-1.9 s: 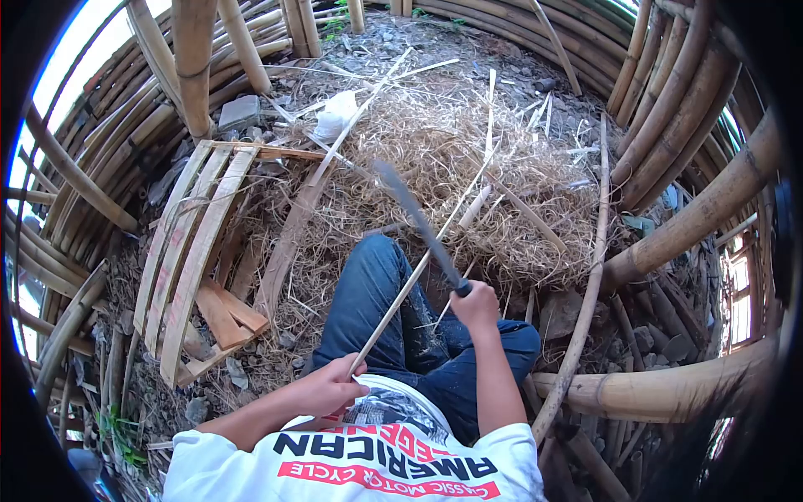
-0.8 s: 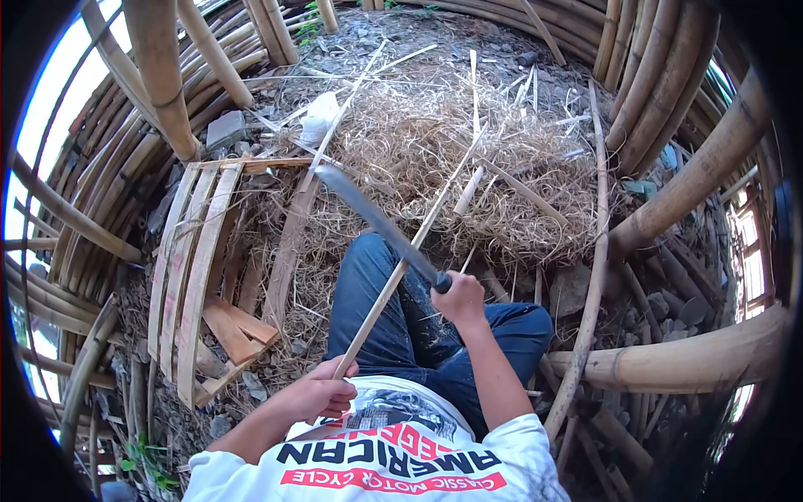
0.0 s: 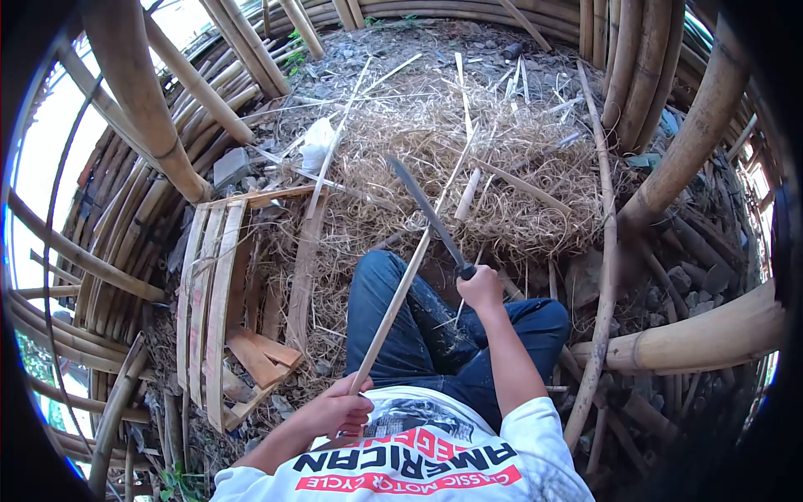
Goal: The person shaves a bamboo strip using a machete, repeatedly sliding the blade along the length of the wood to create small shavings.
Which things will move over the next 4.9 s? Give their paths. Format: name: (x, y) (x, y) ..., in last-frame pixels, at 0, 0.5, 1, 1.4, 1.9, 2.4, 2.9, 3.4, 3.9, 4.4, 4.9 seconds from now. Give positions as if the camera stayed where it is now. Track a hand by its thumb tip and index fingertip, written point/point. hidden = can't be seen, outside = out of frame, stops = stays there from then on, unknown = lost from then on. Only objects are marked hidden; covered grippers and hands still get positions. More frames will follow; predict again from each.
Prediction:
steel machete with black handle: (430, 215) (434, 212) (436, 205) (386, 221) (399, 223) (334, 298) (383, 262) (422, 242) (403, 253) (397, 255) (396, 252)
long thin bamboo strip: (420, 247) (422, 252) (419, 254) (422, 242) (425, 240) (420, 244) (399, 260) (397, 264) (399, 257) (401, 259) (404, 262)
left hand: (372, 401)/(364, 390) (371, 402)/(362, 391) (360, 404)/(351, 393) (357, 390)/(350, 378) (361, 386)/(353, 376) (359, 378)/(356, 367) (337, 390)/(334, 382) (342, 394)/(339, 385) (342, 384)/(340, 375) (346, 386)/(343, 377) (347, 393)/(345, 381)
right hand: (462, 272)/(469, 275) (463, 267)/(468, 268) (467, 261)/(475, 260) (429, 281)/(435, 278) (428, 286)/(436, 285) (383, 362)/(395, 350) (426, 311)/(435, 310) (437, 307)/(452, 313) stops

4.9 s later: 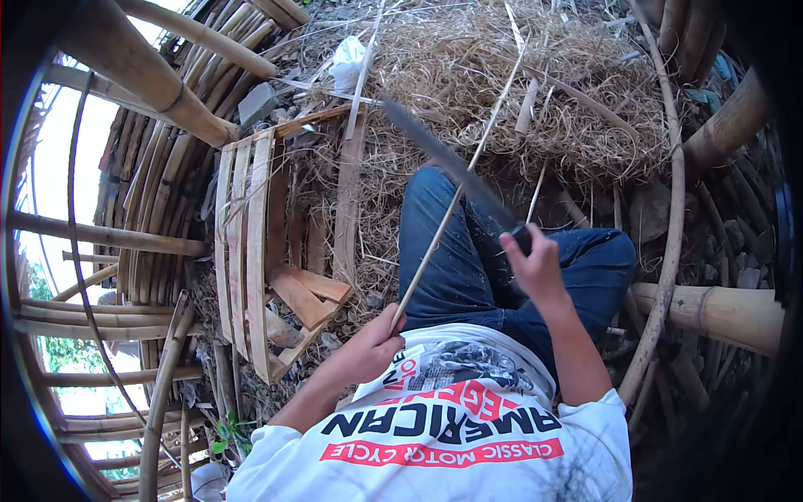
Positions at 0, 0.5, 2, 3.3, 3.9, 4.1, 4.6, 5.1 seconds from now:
steel machete with black handle: (455, 168) (437, 200) (405, 241) (471, 165) (453, 182) (410, 222) (430, 194) (447, 178)
long thin bamboo strip: (465, 179) (469, 182) (466, 184) (461, 186) (453, 197) (450, 203) (445, 207) (441, 214)
right hand: (500, 235)/(516, 238) (497, 258)/(515, 253) (480, 294)/(500, 282) (515, 227)/(534, 233) (491, 250)/(511, 254) (479, 271)/(501, 266) (489, 248)/(509, 250) (491, 239)/(511, 241)

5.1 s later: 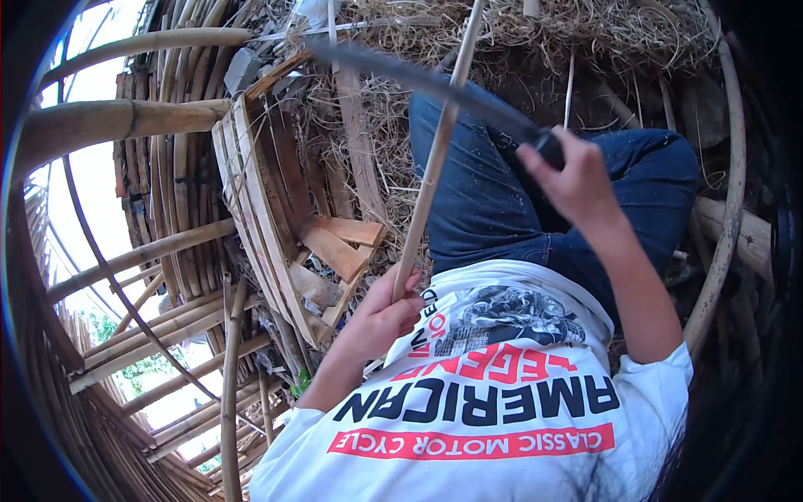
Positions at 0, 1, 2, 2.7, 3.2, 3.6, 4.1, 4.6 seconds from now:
steel machete with black handle: (442, 88) (461, 73) (390, 176) (447, 85) (441, 86) (443, 78) (360, 192) (373, 204)
long thin bamboo strip: (443, 136) (448, 129) (445, 139) (450, 140) (450, 132) (454, 125) (461, 87) (461, 76)
right hand: (517, 158)/(545, 156) (532, 148)/(558, 151) (486, 244)/(517, 231) (525, 165)/(552, 168) (512, 171)/(540, 176) (519, 143)/(544, 149) (464, 235)/(481, 217) (496, 210)/(501, 192)

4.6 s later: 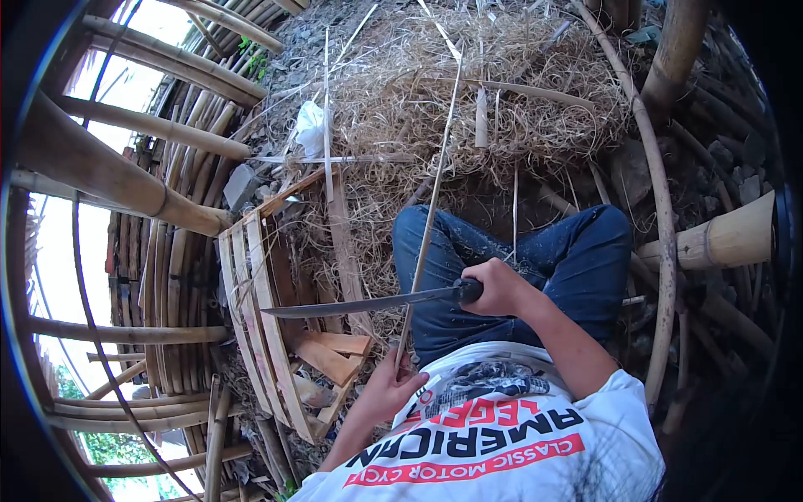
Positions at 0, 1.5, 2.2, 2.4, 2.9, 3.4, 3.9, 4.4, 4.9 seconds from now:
steel machete with black handle: (374, 304) (397, 279) (456, 210) (403, 284) (429, 234) (413, 229) (423, 189) (387, 273) (383, 243)
left hand: (427, 371)/(409, 360) (437, 367)/(418, 357) (428, 358)/(410, 353) (442, 347)/(423, 344) (440, 357)/(421, 346) (439, 366)/(418, 353) (432, 379)/(419, 361) (436, 369)/(421, 354) (434, 365)/(423, 350)
right hand: (464, 299)/(466, 286) (491, 284)/(496, 273) (516, 269)/(525, 261) (482, 314)/(493, 299) (499, 262)/(509, 258) (484, 254)/(491, 246) (489, 229)/(497, 224) (466, 291)/(475, 283) (452, 283)/(460, 272)

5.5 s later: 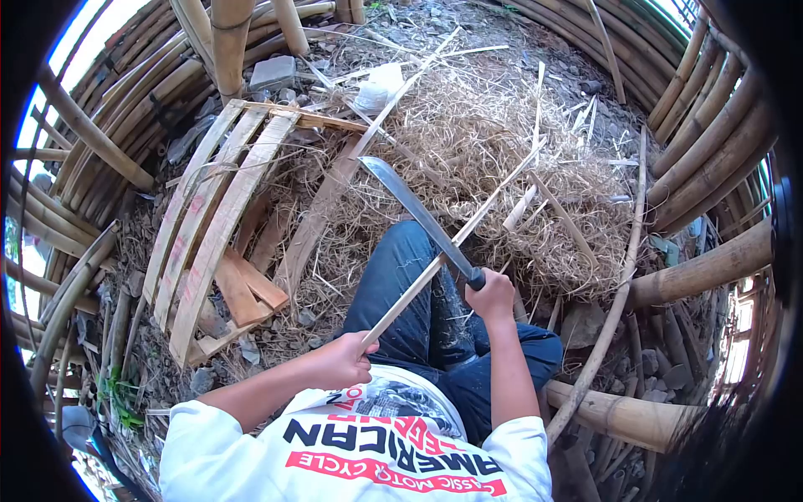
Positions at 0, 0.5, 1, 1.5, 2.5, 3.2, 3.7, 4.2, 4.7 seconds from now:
steel machete with black handle: (428, 222) (393, 240) (372, 253) (486, 211) (420, 229) (419, 222) (409, 237) (487, 227) (440, 250)
long thin bamboo strip: (460, 236) (463, 242) (467, 244) (475, 244) (491, 233) (486, 225) (492, 223) (484, 241) (487, 249)
left hand: (371, 376)/(370, 354) (377, 381)/(372, 361) (383, 383)/(379, 362) (374, 396)/(365, 373) (388, 381)/(375, 358) (367, 342)/(367, 358) (368, 336)/(366, 351) (375, 353)/(366, 360) (387, 355)/(370, 349)
right hand: (472, 277)/(478, 280) (449, 300)/(459, 297) (433, 320)/(441, 317) (500, 280)/(510, 279) (452, 303)/(467, 299) (461, 283)/(474, 279) (458, 297)/(469, 288) (472, 285)/(481, 294) (431, 328)/(441, 329)

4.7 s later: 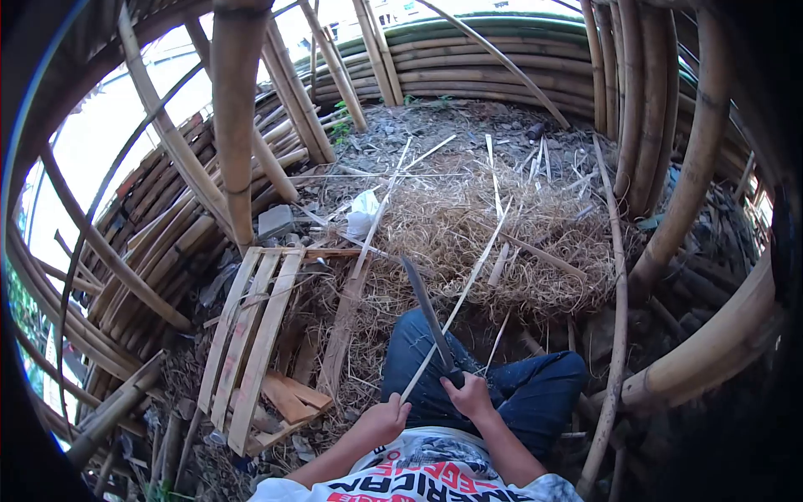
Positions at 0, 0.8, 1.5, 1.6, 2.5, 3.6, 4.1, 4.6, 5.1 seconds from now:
steel machete with black handle: (430, 316) (397, 333) (462, 347) (462, 343) (443, 330) (413, 342) (421, 332) (465, 297) (432, 313)
long thin bamboo strip: (460, 300) (450, 281) (483, 292) (481, 290) (465, 299) (462, 329) (459, 342) (460, 337) (448, 340)
left hand: (409, 402)/(397, 403) (375, 388)/(366, 380) (438, 366)/(442, 378) (436, 369)/(440, 382) (430, 385)/(420, 383) (408, 414)/(403, 407) (412, 423)/(410, 416) (403, 426)/(400, 417) (393, 425)/(391, 417)
right hand: (443, 376)/(454, 377) (430, 400)/(440, 399) (470, 399)/(475, 410) (470, 394)/(475, 407) (473, 362)/(495, 368) (457, 372)/(481, 376) (462, 370)/(481, 379) (488, 333)/(501, 348) (465, 346)/(483, 357)

